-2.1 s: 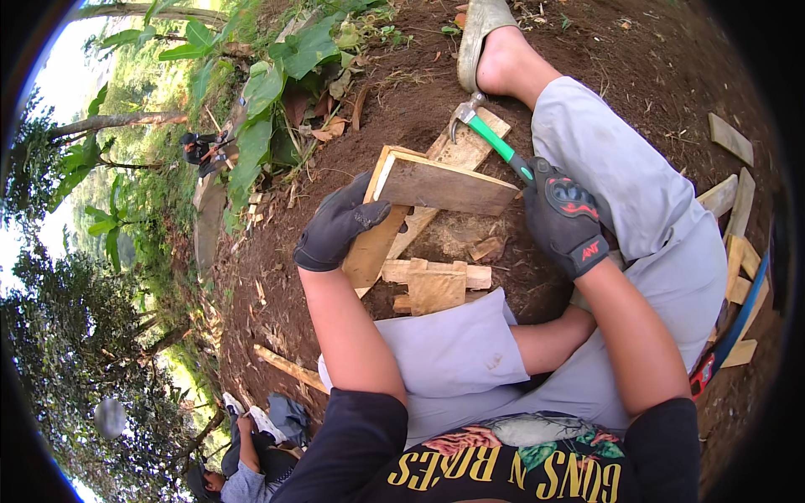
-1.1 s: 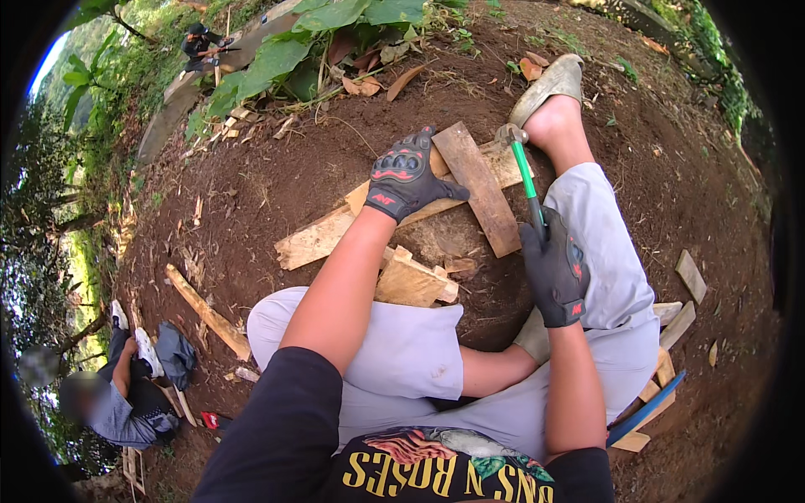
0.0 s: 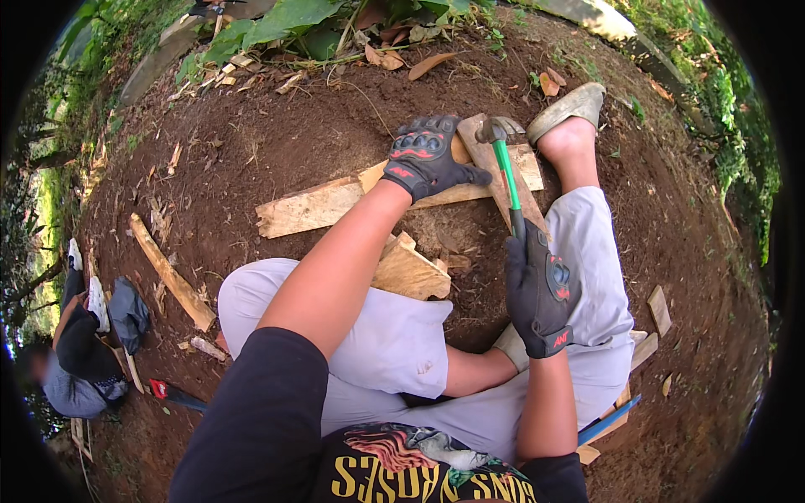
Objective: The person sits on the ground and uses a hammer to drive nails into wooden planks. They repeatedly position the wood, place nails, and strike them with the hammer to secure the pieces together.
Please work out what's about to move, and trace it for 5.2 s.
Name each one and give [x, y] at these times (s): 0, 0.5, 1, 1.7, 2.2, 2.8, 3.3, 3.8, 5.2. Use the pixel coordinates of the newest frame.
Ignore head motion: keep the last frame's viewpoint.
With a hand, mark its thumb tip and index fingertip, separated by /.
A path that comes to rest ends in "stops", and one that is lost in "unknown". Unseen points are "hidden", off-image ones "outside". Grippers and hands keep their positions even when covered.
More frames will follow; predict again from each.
green-handled claw hammer: [509, 182] [522, 176] [564, 163] [530, 177] [570, 166] [589, 181] [533, 197] [590, 184] [653, 246]
L-shaped pair of joined planks: [489, 158] [500, 159] [495, 162] [494, 157] [480, 148] [501, 184] [508, 162] stops
left hand: [486, 180]/[454, 119] [497, 182]/[463, 117] [492, 181]/[456, 117] [494, 181]/[458, 116] [446, 173]/[441, 134] [459, 205]/[461, 135] [480, 183]/[465, 126] stops
right hand: [519, 244]/[523, 221] [527, 235]/[533, 222] [544, 234]/[552, 213] [529, 236]/[536, 225] [553, 229]/[559, 212] [567, 231]/[561, 232] [533, 259]/[542, 234] [560, 255]/[573, 231] [563, 247]/[568, 245]

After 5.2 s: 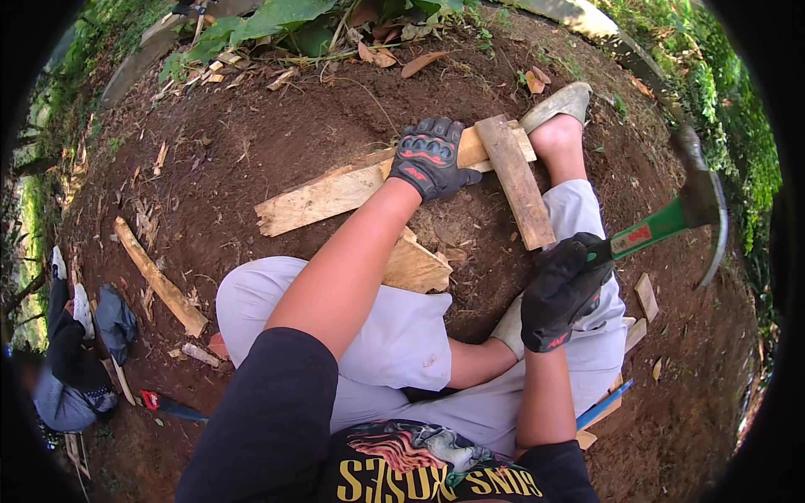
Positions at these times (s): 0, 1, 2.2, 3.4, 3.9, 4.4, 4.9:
green-handled claw hammer: [644, 234] [528, 180] [601, 191] [531, 178] [548, 172] [588, 176] [650, 205]
L-shaped pair of joined planks: [506, 161] [504, 157] [507, 163] [500, 177] [485, 180] [487, 174] [510, 167]
left hand: [479, 177]/[459, 126] [479, 178]/[460, 125] [478, 178]/[462, 126] [475, 192]/[456, 150] [459, 177]/[455, 129] [459, 181]/[448, 135] [478, 167]/[467, 119]
right hand: [561, 237]/[564, 236] [538, 224]/[542, 235] [549, 229]/[553, 226] [503, 227]/[538, 212] [544, 223]/[545, 223] [564, 229]/[563, 227] [608, 238]/[606, 227]

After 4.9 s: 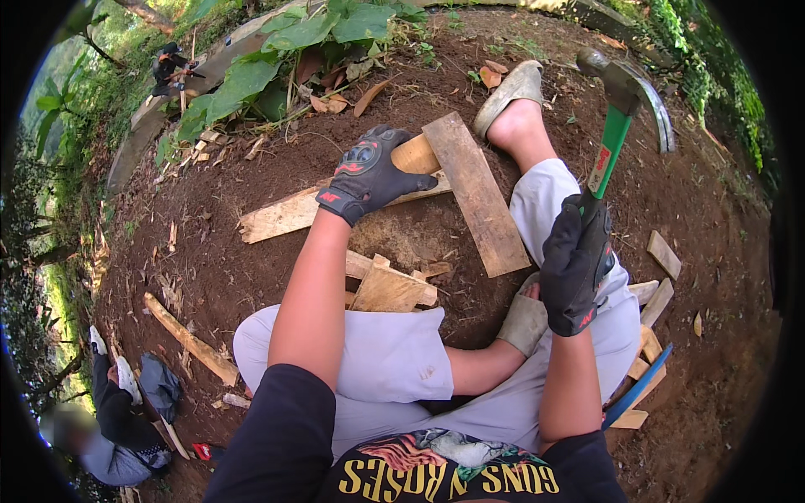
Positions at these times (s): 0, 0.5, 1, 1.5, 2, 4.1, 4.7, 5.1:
green-handled claw hammer: [606, 157] [532, 153] [505, 153] [490, 161] [466, 185] [474, 190] [525, 155] [502, 163]
L-shaped pair of joined planks: [463, 170] [417, 141] [433, 158] [431, 163] [387, 164] [425, 154] stops
left hand: [430, 181]/[410, 138] [421, 149]/[414, 159] [443, 214]/[410, 169] [426, 203]/[411, 155] [395, 206]/[371, 159] [414, 186]/[397, 154] stops
right hand: [569, 209]/[568, 198] [523, 204]/[520, 218] [502, 211]/[500, 213] [500, 210]/[502, 208] [491, 221]/[495, 218] [489, 233]/[492, 227] [494, 222]/[501, 214] [491, 218]/[497, 212]

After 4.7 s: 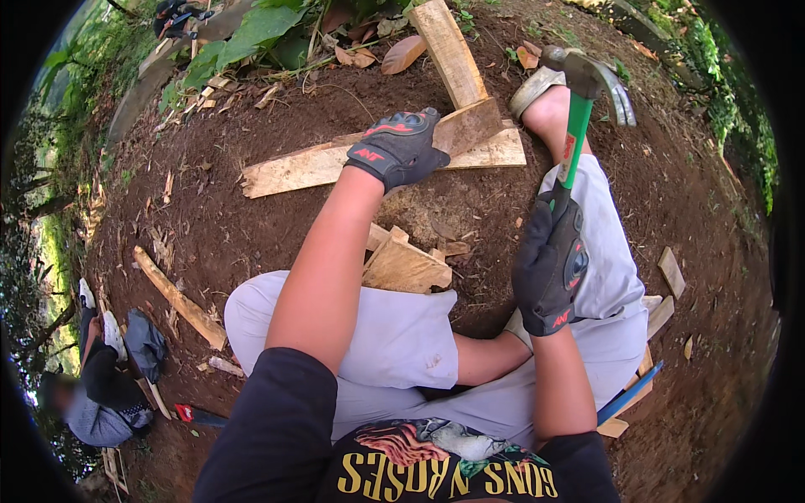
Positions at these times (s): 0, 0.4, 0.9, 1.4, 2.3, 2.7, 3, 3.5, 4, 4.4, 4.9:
green-handled claw hammer: [572, 148] [544, 151] [522, 166] [574, 144] [572, 142] [562, 138] [567, 129] [605, 144] [525, 149] [597, 149] [527, 168]
L-shaped pair of joined planks: [462, 128] [461, 128] [459, 132] [457, 135] [460, 138] [465, 143] stops
left hand: [446, 160]/[430, 123] [446, 162]/[428, 123] [451, 164]/[428, 134] [447, 164]/[428, 126] [456, 172]/[431, 140] [454, 191]/[427, 154] stops
right hand: [531, 212]/[537, 205] [525, 206]/[529, 201] [516, 219]/[519, 224] [544, 203]/[542, 206] [540, 200]/[543, 191] [528, 206]/[533, 203] [546, 203]/[551, 194] [553, 205]/[557, 190] [525, 208]/[533, 207] [562, 203]/[569, 191] [539, 213]/[546, 219]

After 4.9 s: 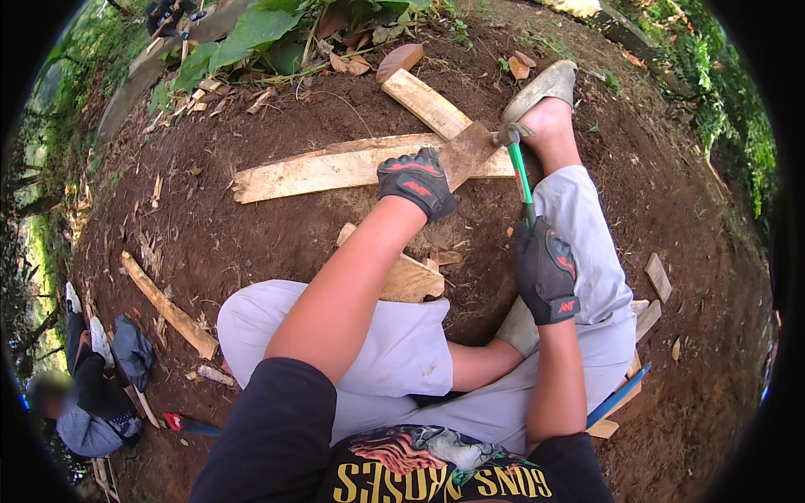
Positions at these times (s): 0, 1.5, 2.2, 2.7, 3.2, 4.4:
green-handled claw hammer: [521, 179] [595, 158] [581, 162] [582, 161] [461, 225] [479, 235]
L-shaped pair of joined planks: [464, 151] [466, 152] [458, 39] [467, 67] [482, 81] [527, 149]
left hand: [446, 200]/[424, 164] [445, 198]/[423, 165] [458, 108]/[476, 81] [418, 125]/[463, 106] [428, 139]/[476, 123] [513, 191]/[506, 181]
right hand: [532, 222]/[539, 228] [544, 219]/[555, 201] [562, 204]/[557, 219] [560, 203]/[557, 217] [483, 259]/[495, 262] [628, 210]/[592, 188]

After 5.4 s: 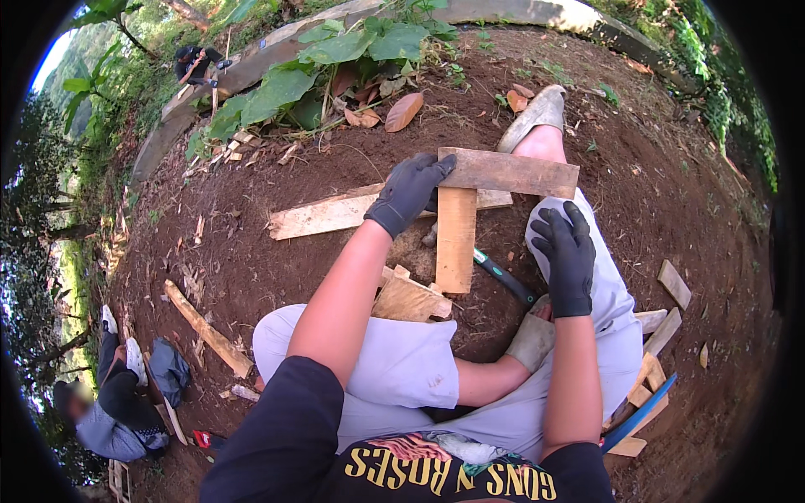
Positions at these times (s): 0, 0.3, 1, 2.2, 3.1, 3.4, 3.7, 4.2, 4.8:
L-shaped pair of joined planks: [475, 179] [473, 176] [476, 176] [431, 192] [384, 220] [400, 226] [381, 218] [410, 227] [424, 232]
thick yellowish wood piece: [641, 383] [641, 383] [641, 383] [641, 383] [641, 383] [641, 383] [658, 373] [684, 356] [507, 187]
left hand: [447, 161]/[440, 165] [445, 160]/[436, 162] [445, 155]/[447, 161] [421, 155]/[416, 146] [425, 171]/[391, 159] [443, 185]/[419, 165] [398, 144]/[385, 158] [430, 149]/[422, 155] [447, 160]/[460, 163]
right hand: [556, 215]/[560, 205] [491, 243]/[506, 227] [465, 273]/[481, 254] [477, 273]/[486, 239] [471, 256]/[472, 252] [485, 264]/[487, 259] [599, 250]/[607, 237] [638, 231]/[651, 208] [480, 182]/[475, 141]

